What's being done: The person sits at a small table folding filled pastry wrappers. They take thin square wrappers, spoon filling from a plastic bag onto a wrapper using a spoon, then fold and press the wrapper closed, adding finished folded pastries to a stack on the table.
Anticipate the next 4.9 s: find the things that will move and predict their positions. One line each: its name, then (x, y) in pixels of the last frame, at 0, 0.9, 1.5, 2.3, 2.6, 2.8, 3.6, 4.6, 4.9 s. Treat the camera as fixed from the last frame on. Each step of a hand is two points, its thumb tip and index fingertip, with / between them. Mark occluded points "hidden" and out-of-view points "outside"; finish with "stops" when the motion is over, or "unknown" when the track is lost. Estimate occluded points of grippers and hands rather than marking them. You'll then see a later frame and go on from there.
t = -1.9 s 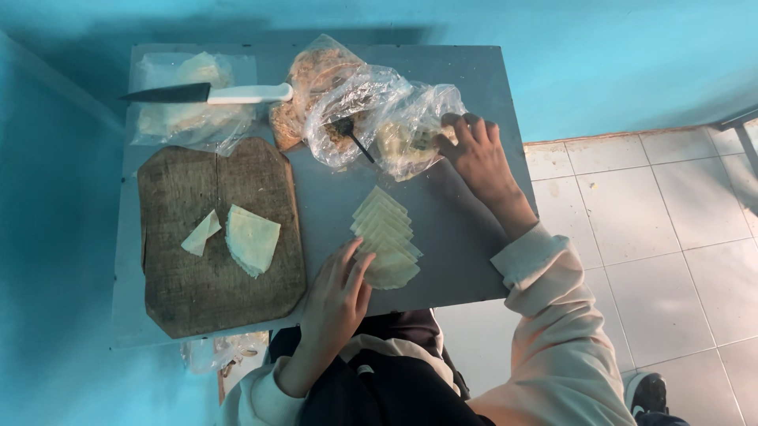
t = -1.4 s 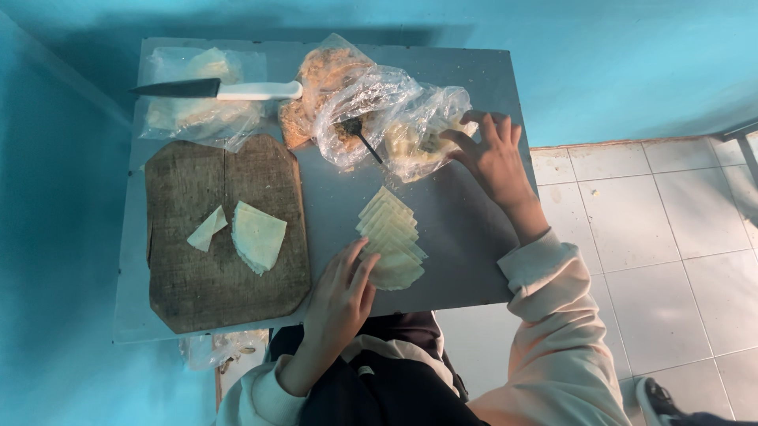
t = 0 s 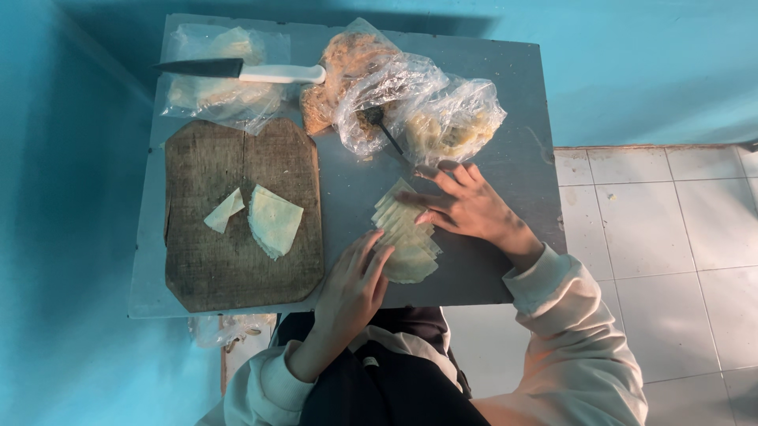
left hand: (380, 273)/(388, 243) (379, 266)/(384, 231) (380, 266)/(384, 229) (377, 265)/(382, 228) (373, 265)/(378, 229) (372, 264)/(378, 228) (377, 266)/(383, 229) stops
right hand: (418, 222)/(399, 193) (414, 223)/(398, 180) (461, 155)/(458, 125) (455, 158)/(451, 135) (452, 153)/(448, 137) (452, 152)/(447, 136) (459, 148)/(458, 137) (476, 145)/(465, 129) (472, 142)/(468, 131)

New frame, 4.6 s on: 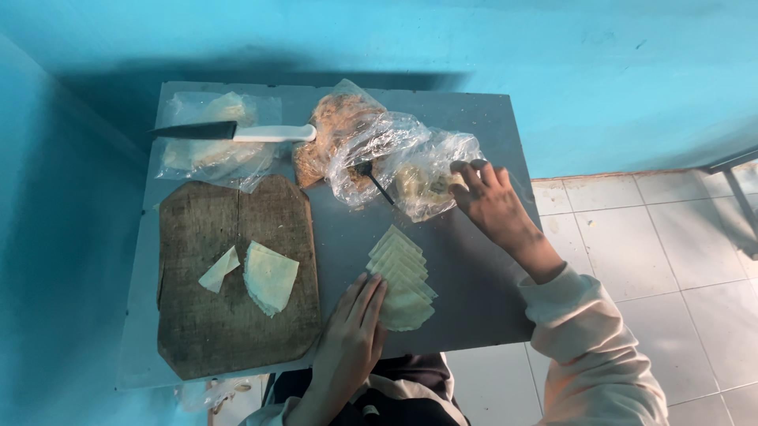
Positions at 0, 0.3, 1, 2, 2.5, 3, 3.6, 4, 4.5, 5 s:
right hand: (464, 200)/(453, 185) (460, 197)/(456, 187) (440, 256)/(403, 229) (457, 226)/(440, 204) (451, 211)/(444, 180) (452, 208)/(443, 180) (459, 230)/(435, 198) (445, 247)/(423, 226) (450, 233)/(408, 217) (446, 230)/(406, 216)

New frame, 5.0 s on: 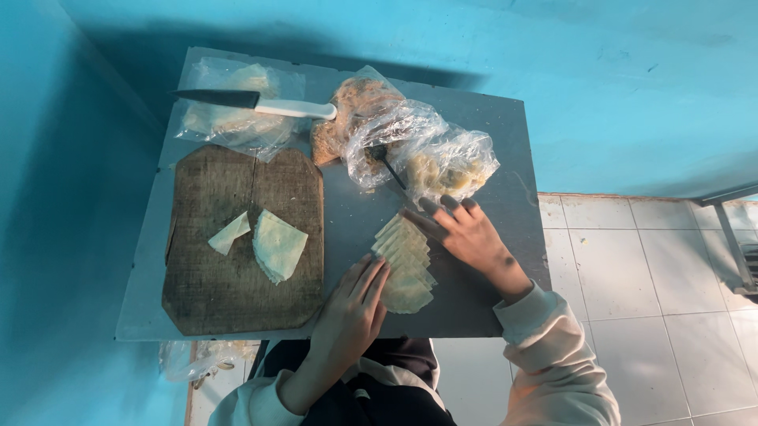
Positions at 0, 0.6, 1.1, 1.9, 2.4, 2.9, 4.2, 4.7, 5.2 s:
left hand: (380, 301)/(385, 264) (379, 297)/(382, 262) (384, 296)/(392, 270) (383, 298)/(391, 273) (383, 297)/(390, 276) (383, 293)/(389, 271) (464, 135)/(487, 128) (481, 145)/(491, 140) (482, 154)/(493, 147)
right hand: (444, 228)/(408, 211) (435, 285)/(403, 274) (434, 287)/(408, 271) (430, 273)/(400, 262) (449, 263)/(405, 255) (459, 261)/(439, 248) (490, 180)/(478, 148) (489, 177)/(474, 148) (491, 175)/(474, 155)

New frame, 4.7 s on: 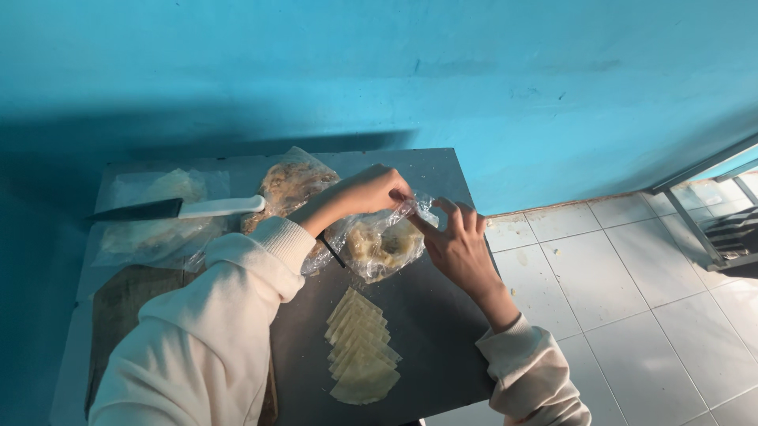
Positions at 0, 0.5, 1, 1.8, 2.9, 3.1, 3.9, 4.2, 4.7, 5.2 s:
small black spoon: (327, 245) (327, 245) (327, 245) (327, 245) (334, 228) (331, 219) (332, 222) (337, 223) (387, 302) (396, 365)
left hand: (415, 209)/(424, 202) (417, 219)/(426, 209) (411, 215)/(426, 205) (411, 206)/(421, 189) (340, 405)/(342, 390) (344, 405)/(344, 388) (347, 403)/(347, 389) (346, 402)/(346, 390) (341, 404)/(340, 382) (345, 399)/(333, 394)
right hand: (432, 235)/(409, 213) (434, 232)/(411, 219) (434, 232)/(412, 217) (443, 231)/(428, 211) (321, 234)/(319, 218) (331, 229)/(324, 217) (343, 227)/(337, 219) (358, 221)/(347, 218) (424, 299)/(410, 300) (427, 361)/(414, 362)

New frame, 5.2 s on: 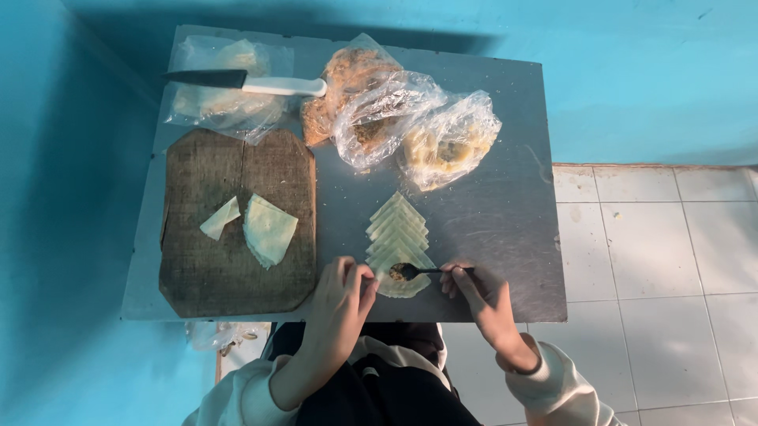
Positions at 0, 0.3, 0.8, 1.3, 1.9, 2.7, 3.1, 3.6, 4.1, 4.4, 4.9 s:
small black spoon: (426, 271) (427, 271) (420, 276) (423, 279) (434, 278) (403, 143) (380, 130) (388, 129) (400, 132) (424, 194) (436, 275)
left hand: (375, 283)/(365, 276) (382, 284)/(375, 270) (380, 291)/(382, 273) (380, 287)/(381, 276) (379, 288)/(380, 277) (372, 291)/(373, 276) (373, 294)/(376, 277) (375, 293)/(377, 276) (370, 292)/(374, 275) stops
right hand: (458, 272)/(445, 270) (457, 276)/(446, 272) (453, 292)/(447, 286) (453, 299)/(446, 292) (466, 298)/(456, 293) (418, 163)/(416, 146) (385, 144)/(381, 127) (404, 138)/(401, 127) (421, 138)/(415, 131) (461, 198)/(451, 194) (466, 284)/(455, 277)

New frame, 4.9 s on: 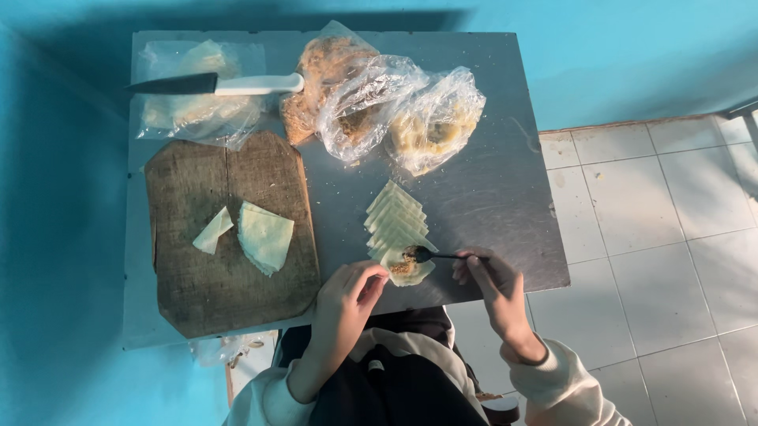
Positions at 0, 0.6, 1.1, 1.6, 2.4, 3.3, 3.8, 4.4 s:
small black spoon: (442, 256) (431, 269) (427, 271) (433, 264) (435, 268) (431, 279) (436, 219) (358, 124)
right hand: (473, 261)/(460, 255) (460, 285)/(452, 280) (460, 287)/(453, 282) (464, 275)/(455, 265) (468, 289)/(460, 285) (460, 301)/(454, 292) (470, 248)/(463, 236) (370, 137)/(354, 118)

